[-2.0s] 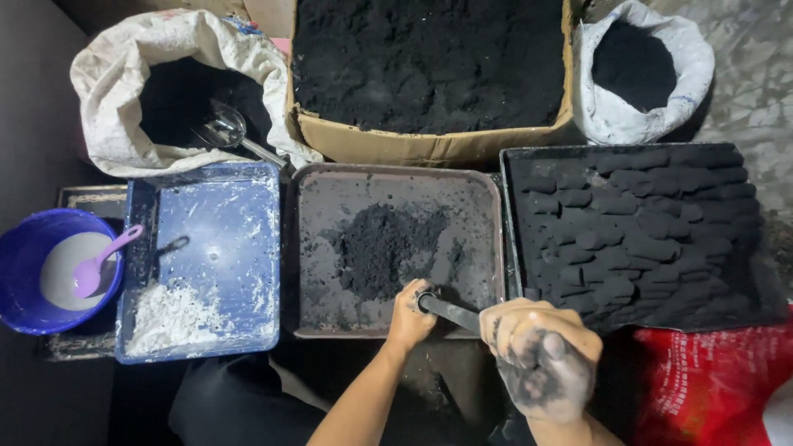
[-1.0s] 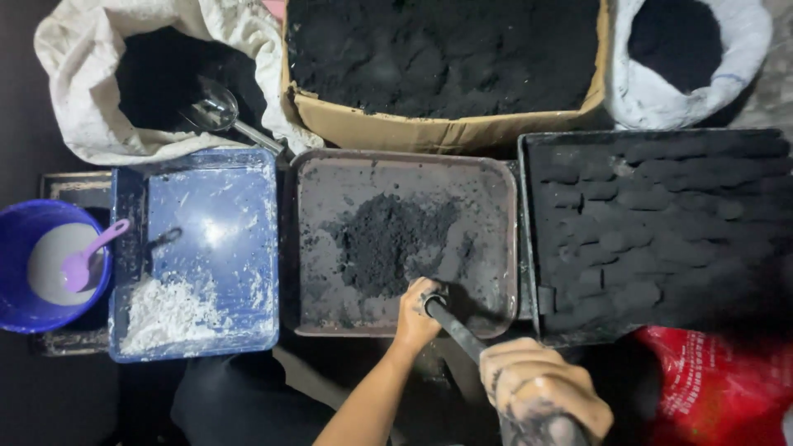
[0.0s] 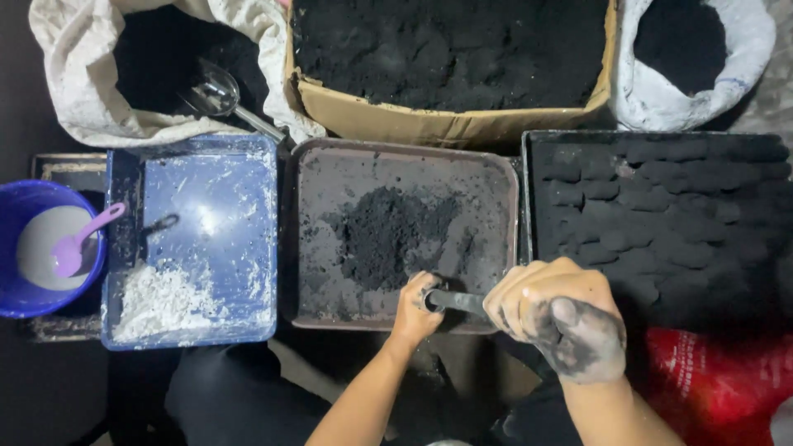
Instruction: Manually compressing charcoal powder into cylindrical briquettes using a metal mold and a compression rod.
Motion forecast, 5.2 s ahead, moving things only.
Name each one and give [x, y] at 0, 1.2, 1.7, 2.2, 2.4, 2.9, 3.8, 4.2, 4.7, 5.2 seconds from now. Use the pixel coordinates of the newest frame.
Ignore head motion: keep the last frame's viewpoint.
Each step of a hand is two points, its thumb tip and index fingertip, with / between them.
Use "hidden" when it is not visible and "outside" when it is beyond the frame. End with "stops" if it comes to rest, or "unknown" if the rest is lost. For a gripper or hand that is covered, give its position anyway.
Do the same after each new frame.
dark compression rod: [477, 305] [487, 362] [486, 321] [486, 330] [522, 345] [504, 368] [460, 324] [483, 409] [491, 350] [474, 294]
right hand: [549, 308]/[549, 343] [574, 423]/[562, 430] [571, 358]/[553, 368] [608, 391]/[543, 397] [636, 365]/[586, 389] [602, 391]/[565, 419] [531, 389]/[498, 392] outside [581, 372]/[561, 391] [562, 318]/[548, 345]

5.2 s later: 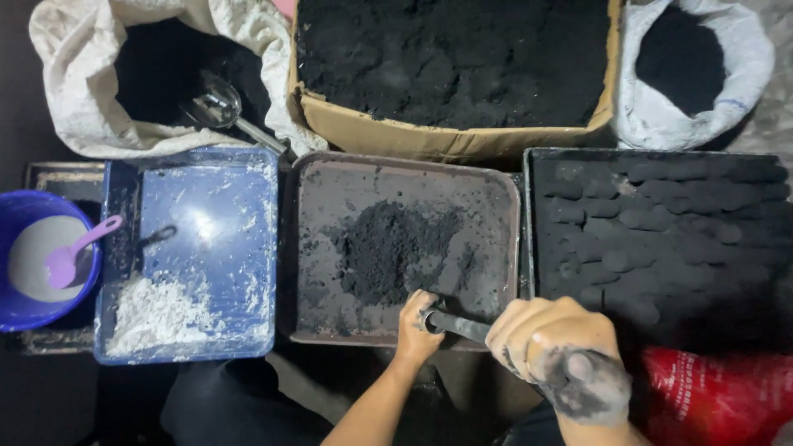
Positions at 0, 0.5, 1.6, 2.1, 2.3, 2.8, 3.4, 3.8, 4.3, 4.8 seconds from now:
dark compression rod: [480, 332] [506, 349] [471, 351] [476, 339] [461, 384] [517, 439] [496, 372] [487, 357] outside [484, 400]
right hand: [572, 368]/[555, 385] [619, 372]/[569, 390] [540, 344]/[533, 370] [571, 389]/[537, 400] outside outside [603, 422]/[562, 435] [606, 425]/[551, 431] outside [568, 422]/[545, 431]

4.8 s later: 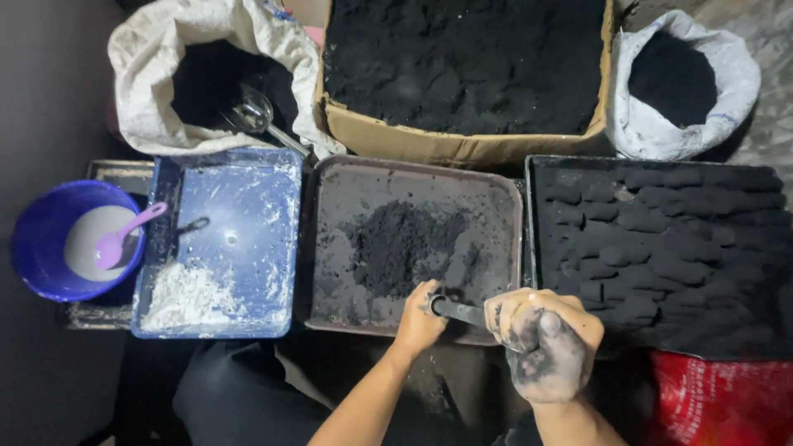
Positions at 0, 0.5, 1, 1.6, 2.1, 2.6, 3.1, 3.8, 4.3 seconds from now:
dark compression rod: [478, 317] [491, 324] [473, 290] [529, 355] [505, 370] [508, 305] [502, 322] [505, 346] [494, 297]
cylindrical metal mold: [435, 305] [463, 312] [458, 315] [455, 302] [442, 309] [443, 296] stops
left hand: [443, 304]/[440, 297] [464, 313]/[455, 315] [463, 319]/[456, 319] [467, 309]/[459, 280] [456, 302]/[456, 300] [466, 302]/[460, 294] [450, 308]/[455, 299] [458, 308]/[455, 292] [463, 305]/[457, 297]
right hand: [544, 318]/[531, 349] [550, 330]/[536, 362] [535, 330]/[510, 355] [572, 337]/[539, 338] [477, 348]/[496, 376] [500, 280]/[500, 321] [507, 302]/[493, 333] [492, 322]/[493, 365] [472, 278]/[497, 319]

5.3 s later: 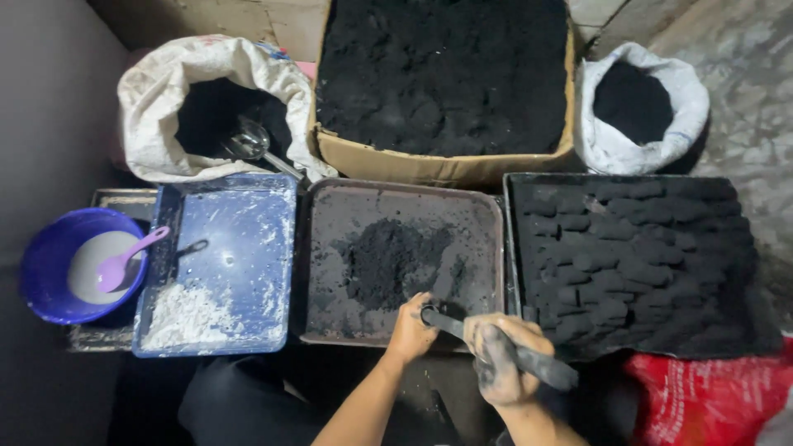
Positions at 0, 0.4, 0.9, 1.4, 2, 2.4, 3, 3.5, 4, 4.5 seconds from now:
dark compression rod: [478, 338] [461, 302] [470, 299] [475, 324] [457, 312] [472, 311] [452, 329] [451, 311] [436, 313] [475, 342]
right hand: [486, 327]/[485, 357] [447, 284]/[455, 317] [481, 292]/[479, 296] [480, 301]/[483, 336] [442, 297]/[456, 326] [507, 298]/[497, 308] [438, 313]/[462, 348] [453, 298]/[466, 325] [437, 307]/[440, 319] [499, 332]/[494, 364]

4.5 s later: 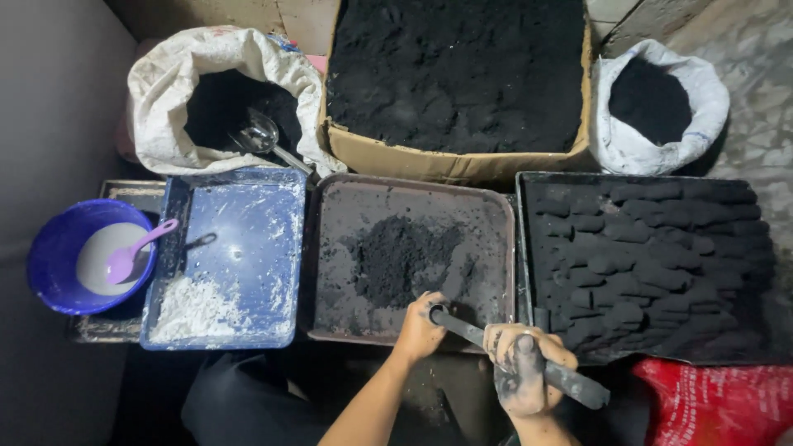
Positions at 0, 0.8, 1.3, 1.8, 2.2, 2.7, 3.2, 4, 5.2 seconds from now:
dark compression rod: [494, 346] [469, 289] [458, 297] [475, 341] [472, 329] [474, 285] [457, 316] [491, 331] [496, 305]
right hand: [521, 336]/[514, 369] [462, 273]/[474, 308] [468, 277]/[462, 314] [478, 329]/[483, 366] [477, 320]/[472, 348] [465, 281]/[486, 305] [454, 331]/[475, 342] [489, 320]/[485, 346] [496, 301]/[502, 303]

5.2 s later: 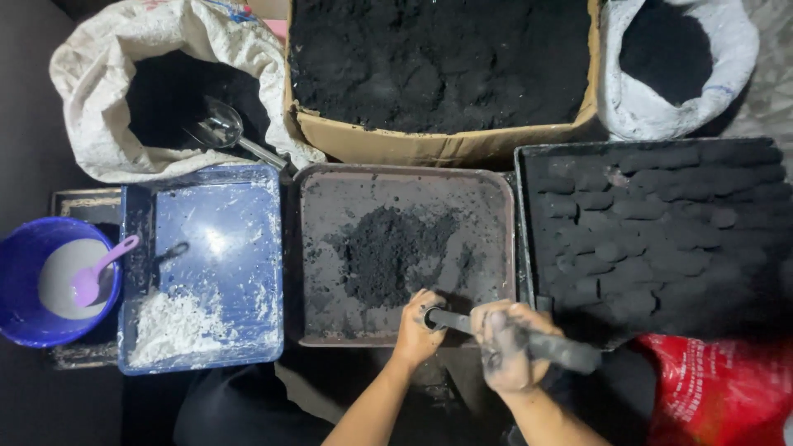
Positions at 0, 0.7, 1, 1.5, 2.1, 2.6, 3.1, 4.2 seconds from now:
dark compression rod: [493, 333] [490, 379] [478, 356] [483, 327] [484, 364] [479, 355] [460, 338] outside
right hand: [492, 327]/[499, 331] [472, 353]/[484, 392] [463, 335]/[467, 365] [485, 309]/[494, 314] [491, 329]/[492, 369] [480, 333]/[494, 365] [430, 352]/[479, 350] outside

